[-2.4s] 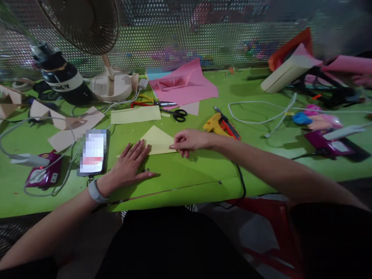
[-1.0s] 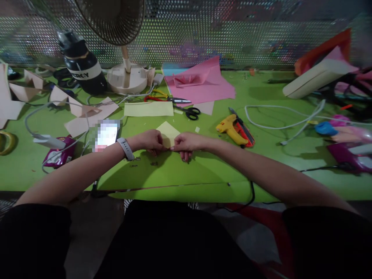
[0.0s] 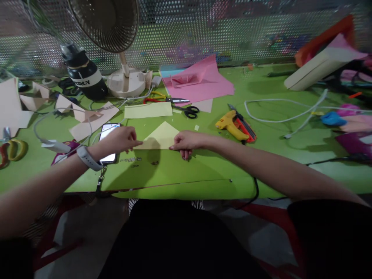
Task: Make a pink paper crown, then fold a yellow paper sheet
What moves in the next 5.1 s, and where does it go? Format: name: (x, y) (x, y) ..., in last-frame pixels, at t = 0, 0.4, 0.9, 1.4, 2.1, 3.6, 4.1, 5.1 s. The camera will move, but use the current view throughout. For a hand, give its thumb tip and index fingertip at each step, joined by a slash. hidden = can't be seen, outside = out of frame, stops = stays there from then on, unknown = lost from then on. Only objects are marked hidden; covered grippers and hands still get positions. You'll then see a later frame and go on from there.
left hand: (141, 145)/(134, 144) (162, 149)/(153, 148) (163, 148)/(153, 148) (164, 149)/(153, 148) (158, 151)/(144, 152) (160, 152)/(155, 142) (147, 140)/(141, 125) (161, 119)/(162, 122)
right hand: (168, 150)/(176, 151) (163, 150)/(173, 150) (184, 149)/(197, 151) (201, 146)/(216, 148) (174, 150)/(187, 149) (168, 162)/(172, 164) (176, 128)/(175, 126) (163, 118)/(168, 125)

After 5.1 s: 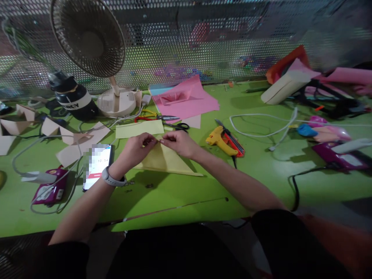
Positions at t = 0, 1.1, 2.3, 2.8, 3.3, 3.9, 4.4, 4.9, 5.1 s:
folded yellow paper triangle: (162, 160) (162, 161) (156, 152) (160, 160) (160, 159) (171, 162) (169, 164) stops
left hand: (154, 142)/(156, 143) (156, 145)/(155, 148) (159, 151)/(162, 143) (157, 145)/(162, 143) (162, 144)/(166, 144) (163, 143)/(166, 141) (161, 141)/(162, 142) (162, 143)/(163, 144) (162, 144)/(165, 143)
right hand: (157, 142)/(162, 146) (161, 146)/(155, 144) (156, 152)/(154, 148) (159, 147)/(155, 140) (162, 140)/(157, 139) (164, 136)/(161, 136) (164, 138)/(155, 137) (163, 142)/(157, 139) (165, 142)/(163, 137)

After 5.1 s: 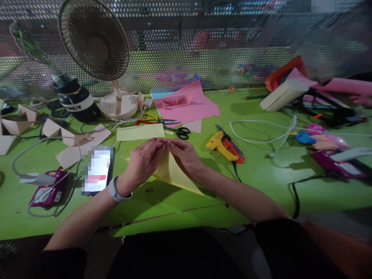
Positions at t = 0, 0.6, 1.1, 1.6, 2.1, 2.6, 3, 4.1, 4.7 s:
folded yellow paper triangle: (170, 170) (170, 168) (171, 170) (174, 172) (162, 159) (165, 156) (168, 167) (175, 166) (169, 168)
left hand: (164, 148)/(167, 147) (164, 149)/(167, 147) (164, 148)/(164, 149) (165, 150)/(166, 151) (177, 162)/(167, 148) (173, 161)/(163, 142) (173, 158)/(169, 144) (171, 161)/(170, 155) (168, 155)/(170, 151)
right hand: (167, 146)/(165, 142) (167, 146)/(165, 141) (167, 143)/(162, 143) (168, 144)/(163, 144) (165, 150)/(161, 148) (169, 148)/(162, 145) (169, 147)/(165, 146) (168, 143)/(166, 144) (165, 150)/(159, 151)

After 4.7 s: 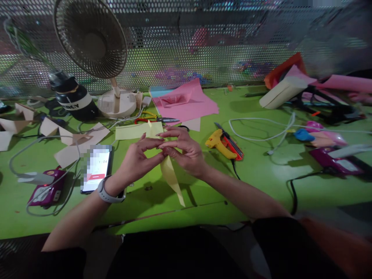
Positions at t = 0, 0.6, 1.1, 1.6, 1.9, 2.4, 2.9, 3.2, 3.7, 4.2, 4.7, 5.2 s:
folded yellow paper triangle: (167, 166) (167, 162) (169, 163) (164, 136) (162, 160) (156, 168) (160, 162) stops
left hand: (166, 153)/(168, 149) (163, 143)/(158, 143) (161, 140)/(157, 138) (163, 150)/(168, 156) (151, 157)/(149, 158) (148, 163)/(149, 155) (155, 185)/(150, 157) (154, 185)/(151, 157) (154, 185)/(151, 156) (154, 186)/(152, 158) (155, 186)/(150, 157) (157, 190)/(156, 162)
right hand: (163, 148)/(157, 149) (164, 143)/(160, 138) (162, 146)/(163, 146) (176, 135)/(176, 131) (194, 138)/(192, 133) (158, 174)/(154, 151) (164, 173)/(163, 150) (178, 172)/(173, 156) (244, 144)/(241, 144) (192, 135)/(191, 136) (186, 135)/(186, 132) unknown

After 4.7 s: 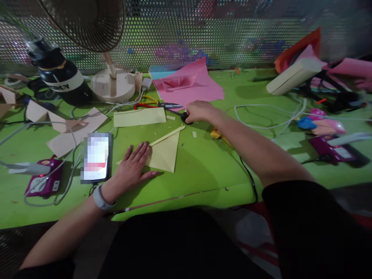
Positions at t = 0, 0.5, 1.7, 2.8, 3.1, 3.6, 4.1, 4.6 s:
black-handled scissors: (181, 115) hidden (174, 157) (199, 186) (191, 184) (186, 174) stops
left hand: (157, 175)/(152, 145) (159, 179)/(157, 151) (158, 181)/(157, 153) (159, 177)/(157, 152) (159, 173)/(156, 148) stops

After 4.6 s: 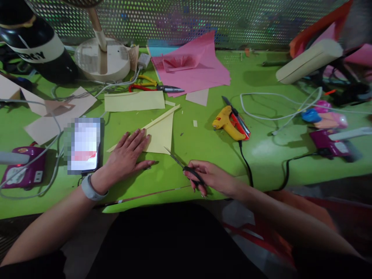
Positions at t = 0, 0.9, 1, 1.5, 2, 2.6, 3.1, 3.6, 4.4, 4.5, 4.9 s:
black-handled scissors: (184, 167) (185, 168) (185, 168) (184, 167) (184, 168) (185, 169) (182, 164) (181, 163) (176, 158) (175, 158) (173, 155)
right hand: (180, 176)/(191, 177) (178, 177)/(191, 178) (178, 177)/(191, 178) (178, 177)/(190, 178) (177, 177)/(191, 179) (178, 178)/(190, 179) (176, 172)/(186, 176) (175, 172)/(186, 174) (170, 166)/(181, 169) (170, 167)/(181, 169) (167, 162)/(177, 165)

